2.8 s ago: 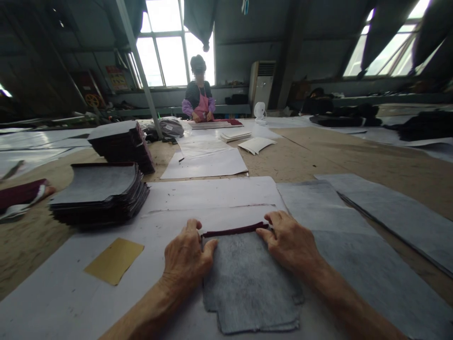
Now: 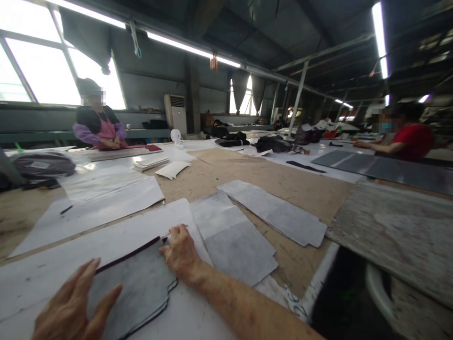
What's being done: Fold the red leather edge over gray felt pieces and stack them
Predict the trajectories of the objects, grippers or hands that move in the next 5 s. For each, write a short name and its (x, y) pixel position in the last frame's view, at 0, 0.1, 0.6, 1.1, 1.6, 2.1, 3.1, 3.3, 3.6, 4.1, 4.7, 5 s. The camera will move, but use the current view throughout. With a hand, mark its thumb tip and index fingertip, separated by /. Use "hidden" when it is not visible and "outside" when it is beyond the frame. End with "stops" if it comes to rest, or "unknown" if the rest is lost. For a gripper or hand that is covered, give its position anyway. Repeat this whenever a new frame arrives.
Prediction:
gray felt piece with red leather backing: (131, 288) (131, 282) (136, 282) (140, 282) (139, 282) (135, 283) (136, 282) (133, 285) (130, 288) (123, 281) stops
left hand: (120, 283)/(109, 251) (135, 292)/(133, 260) (155, 299)/(146, 265) unknown
right hand: (158, 247)/(165, 237) (159, 242)/(166, 235) (169, 249)/(165, 244) (163, 243)/(170, 243) (164, 238)/(169, 234) (162, 245)/(157, 237) (159, 242)/(168, 246) (159, 245)/(167, 248) (161, 244)/(168, 242) (224, 265)/(221, 256) (238, 256)/(235, 258) (235, 269)/(237, 259)

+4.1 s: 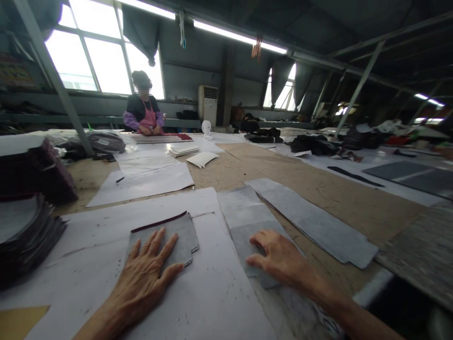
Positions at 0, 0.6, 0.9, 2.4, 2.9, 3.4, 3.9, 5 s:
gray felt piece with red leather backing: (263, 246) (272, 249) (273, 247) hidden hidden (307, 270) outside (209, 325)
left hand: (178, 262)/(176, 234) (224, 271)/(225, 259) (233, 255)/(234, 255) (249, 264)/(243, 240) (160, 278)/(166, 263) (173, 240)/(178, 227) (199, 290)/(204, 272) (215, 276)/(227, 277)
right hand: (250, 257)/(248, 248) (264, 253)/(261, 254) (260, 264)/(263, 256) unknown

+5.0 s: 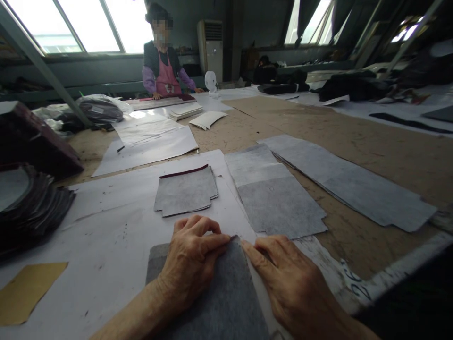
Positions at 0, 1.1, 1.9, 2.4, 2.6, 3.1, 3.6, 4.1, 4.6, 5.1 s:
gray felt piece with red leather backing: (212, 297) (206, 295) (210, 300) (201, 304) (202, 304) (201, 305) (202, 307) (197, 301) (193, 299) (186, 293)
left hand: (223, 241)/(236, 242) (223, 245)/(240, 246) (226, 247)/(243, 245) (194, 245)/(218, 247) (198, 249)/(217, 249) (199, 251)/(216, 254) (206, 252)/(221, 252) (177, 244)/(200, 246) (181, 248)/(197, 249) (169, 243)/(183, 245)
right hand: (267, 262)/(244, 246) (261, 251)/(242, 244) (268, 261)/(244, 252) (258, 267)/(239, 260) (254, 269)/(238, 267) (268, 253)/(241, 254) (254, 250)/(232, 248) (246, 257)/(219, 244) (219, 255)/(209, 249) (209, 250)/(191, 241)

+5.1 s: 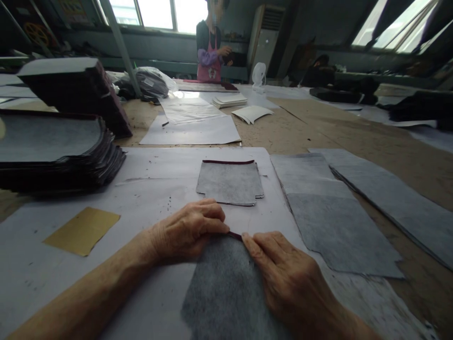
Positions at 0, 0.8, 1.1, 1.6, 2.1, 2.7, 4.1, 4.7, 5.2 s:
gray felt piece with red leather backing: (235, 291) (231, 286) (232, 286) (229, 277) (224, 273) (227, 273) (223, 292) (226, 258) (229, 186)
left hand: (216, 232)/(230, 239) (221, 227)/(231, 230) (211, 221)/(223, 221) (219, 268)/(234, 261) (218, 267)/(230, 250) (220, 274)/(231, 250) (222, 240)/(228, 222) (191, 208)/(189, 217) (212, 153)/(208, 157)
right hand: (265, 255)/(241, 238) (254, 250)/(230, 244) (251, 249)/(230, 242) (248, 243)/(227, 225) (248, 240)/(225, 220) (249, 245)/(223, 222) (244, 241)/(241, 248) (263, 223)/(264, 239) (250, 158)/(254, 160)

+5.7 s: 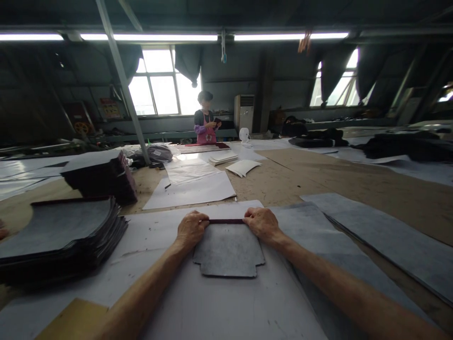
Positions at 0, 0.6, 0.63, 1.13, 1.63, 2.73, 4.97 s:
gray felt piece with red leather backing: (228, 248) (215, 250) stops
gray felt piece with red leather backing: (347, 276) (347, 276) (347, 276) (347, 276) (347, 276) (351, 299) hidden
left hand: (210, 218)/(207, 218) (198, 220)/(195, 219) (198, 220)/(195, 219) (211, 258)/(210, 246) (222, 269)/(224, 248) unknown
right hand: (243, 217)/(246, 216) (237, 214)/(240, 209) (238, 218)/(240, 213) (239, 261)/(239, 253) (349, 327)/(348, 310) outside/(342, 314) unknown

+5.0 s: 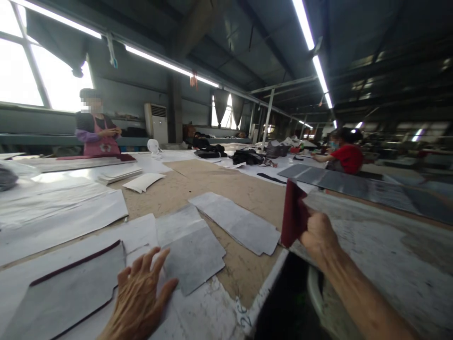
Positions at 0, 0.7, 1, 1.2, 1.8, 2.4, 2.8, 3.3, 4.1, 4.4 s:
gray felt piece with red leather backing: (294, 214) outside outside outside outside outside outside outside outside outside
left hand: (170, 275)/(171, 252) outside outside outside outside outside/(121, 339) outside/(127, 338) outside outside outside
right hand: (293, 194)/(287, 198) outside outside outside outside outside outside outside outside outside

